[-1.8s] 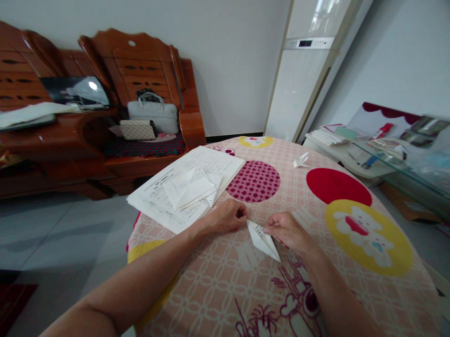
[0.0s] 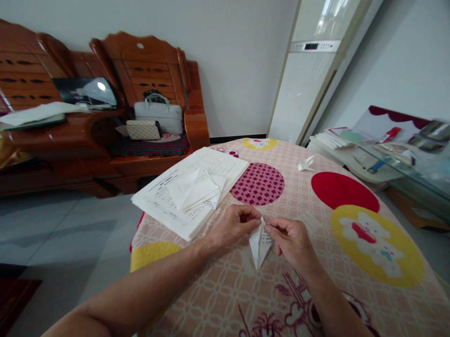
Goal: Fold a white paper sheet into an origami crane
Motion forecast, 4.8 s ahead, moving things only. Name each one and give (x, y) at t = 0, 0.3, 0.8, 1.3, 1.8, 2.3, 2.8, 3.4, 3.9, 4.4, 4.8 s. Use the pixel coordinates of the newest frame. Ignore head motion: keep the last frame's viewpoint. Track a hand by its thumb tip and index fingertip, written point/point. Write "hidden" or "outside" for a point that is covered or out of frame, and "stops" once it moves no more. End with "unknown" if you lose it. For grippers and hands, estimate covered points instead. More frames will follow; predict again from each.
left hand: (264, 222)/(261, 225) (265, 223)/(262, 225) (265, 225)/(262, 227) (262, 225)/(261, 228) (263, 225)/(260, 230) (263, 227)/(260, 233) (268, 226)/(262, 228) (270, 230)/(265, 228) (272, 228)/(264, 227) (273, 227)/(264, 228) (271, 223)/(262, 231)
right hand: (266, 227)/(265, 236) (267, 227)/(261, 231) (268, 227)/(264, 238) (266, 228)/(262, 240) (266, 229)/(264, 241) (267, 232)/(268, 247) (270, 234)/(267, 245) (271, 231)/(271, 244) (269, 232)/(270, 245) (269, 232)/(274, 247) (268, 234)/(275, 249)

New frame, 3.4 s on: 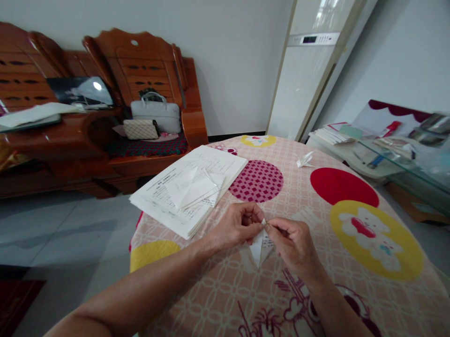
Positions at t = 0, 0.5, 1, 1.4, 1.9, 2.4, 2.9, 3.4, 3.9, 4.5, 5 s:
folded white origami paper: (261, 246) (261, 246) (261, 246) (260, 248) (261, 247) (265, 239) (267, 229) (261, 219) (264, 222) (255, 230) (257, 232)
left hand: (269, 227)/(263, 225) (270, 225)/(262, 224) (271, 224)/(262, 225) (269, 220)/(260, 228) (272, 220)/(262, 225) (262, 206)/(268, 222) (270, 228)/(269, 224) (265, 217)/(262, 208) (265, 218)/(258, 224) (255, 221)/(260, 225) (253, 230)/(263, 221)
right hand: (269, 228)/(269, 241) (267, 229)/(269, 242) (268, 229)/(272, 244) (266, 231)/(274, 246) (267, 229)/(273, 244) (273, 218)/(273, 228) (278, 211)/(275, 220) (267, 216)/(264, 222) (270, 217)/(267, 226) (264, 240)/(261, 243) (269, 237)/(265, 244)

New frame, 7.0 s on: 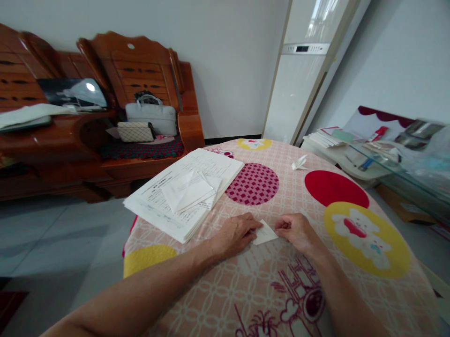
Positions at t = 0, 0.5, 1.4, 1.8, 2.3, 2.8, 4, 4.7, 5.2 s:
left hand: (255, 236)/(264, 228) (259, 244)/(264, 228) (252, 238)/(257, 228) (249, 235)/(257, 230) (250, 235)/(258, 229) (249, 235)/(258, 232) stops
right hand: (278, 232)/(276, 234) (277, 231)/(276, 233) (271, 234)/(265, 235) (267, 235)/(263, 239) (268, 235)/(264, 240) (267, 233)/(260, 234) (267, 249)/(260, 245) (261, 247)/(260, 249) (261, 242)/(257, 243)

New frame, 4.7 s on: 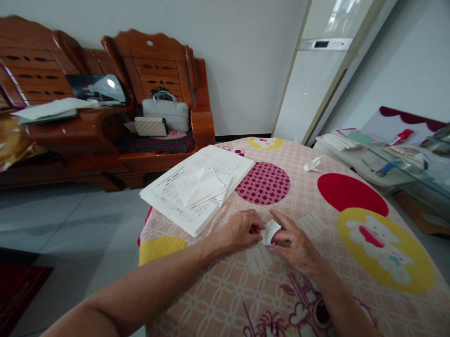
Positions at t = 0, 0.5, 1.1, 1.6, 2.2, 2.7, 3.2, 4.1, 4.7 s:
left hand: (258, 237)/(266, 233) (258, 236)/(266, 233) (269, 229)/(265, 226) (259, 228)/(265, 218) (260, 224)/(270, 233) (259, 241)/(264, 243) (266, 241)/(264, 240) (265, 242)/(269, 241) (263, 238)/(267, 238)
right hand: (270, 247)/(268, 249) (271, 241)/(266, 242) (268, 241)/(262, 240) (273, 235)/(268, 241) (275, 235)/(271, 239) (278, 243)/(271, 243) (275, 239)/(269, 242) (287, 238)/(278, 236) (278, 237)/(275, 243)

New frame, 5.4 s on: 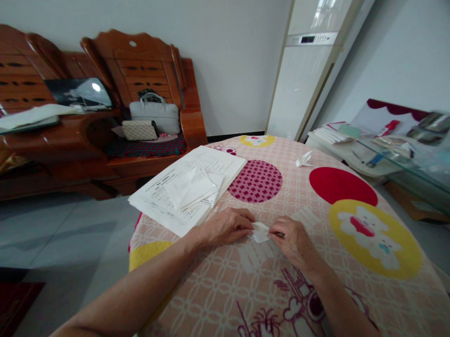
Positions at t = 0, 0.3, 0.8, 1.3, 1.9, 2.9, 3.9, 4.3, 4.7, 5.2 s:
left hand: (254, 232)/(256, 235) (255, 231)/(253, 235) (256, 238)/(261, 235) (251, 230)/(250, 232) (249, 231)/(251, 233) (255, 231)/(252, 234) (252, 234)/(258, 226) (254, 230)/(260, 228) (254, 230)/(256, 234) (254, 230)/(256, 235)
right hand: (270, 233)/(269, 239) (270, 234)/(270, 242) (269, 233)/(269, 240) (269, 234)/(268, 240) (266, 233)/(264, 236) (272, 234)/(268, 237) (276, 234)/(272, 236) (274, 235)/(266, 237) (277, 234)/(268, 235) (286, 232)/(280, 232)

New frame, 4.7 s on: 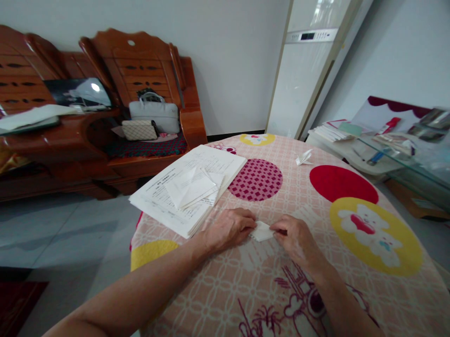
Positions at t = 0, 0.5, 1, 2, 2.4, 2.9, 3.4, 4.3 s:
right hand: (278, 232)/(269, 233) (286, 230)/(280, 231) (285, 234)/(281, 237) (279, 238)/(272, 239) (277, 235)/(274, 238) (276, 232)/(274, 236) (282, 235)/(279, 238) (281, 236)/(279, 239)

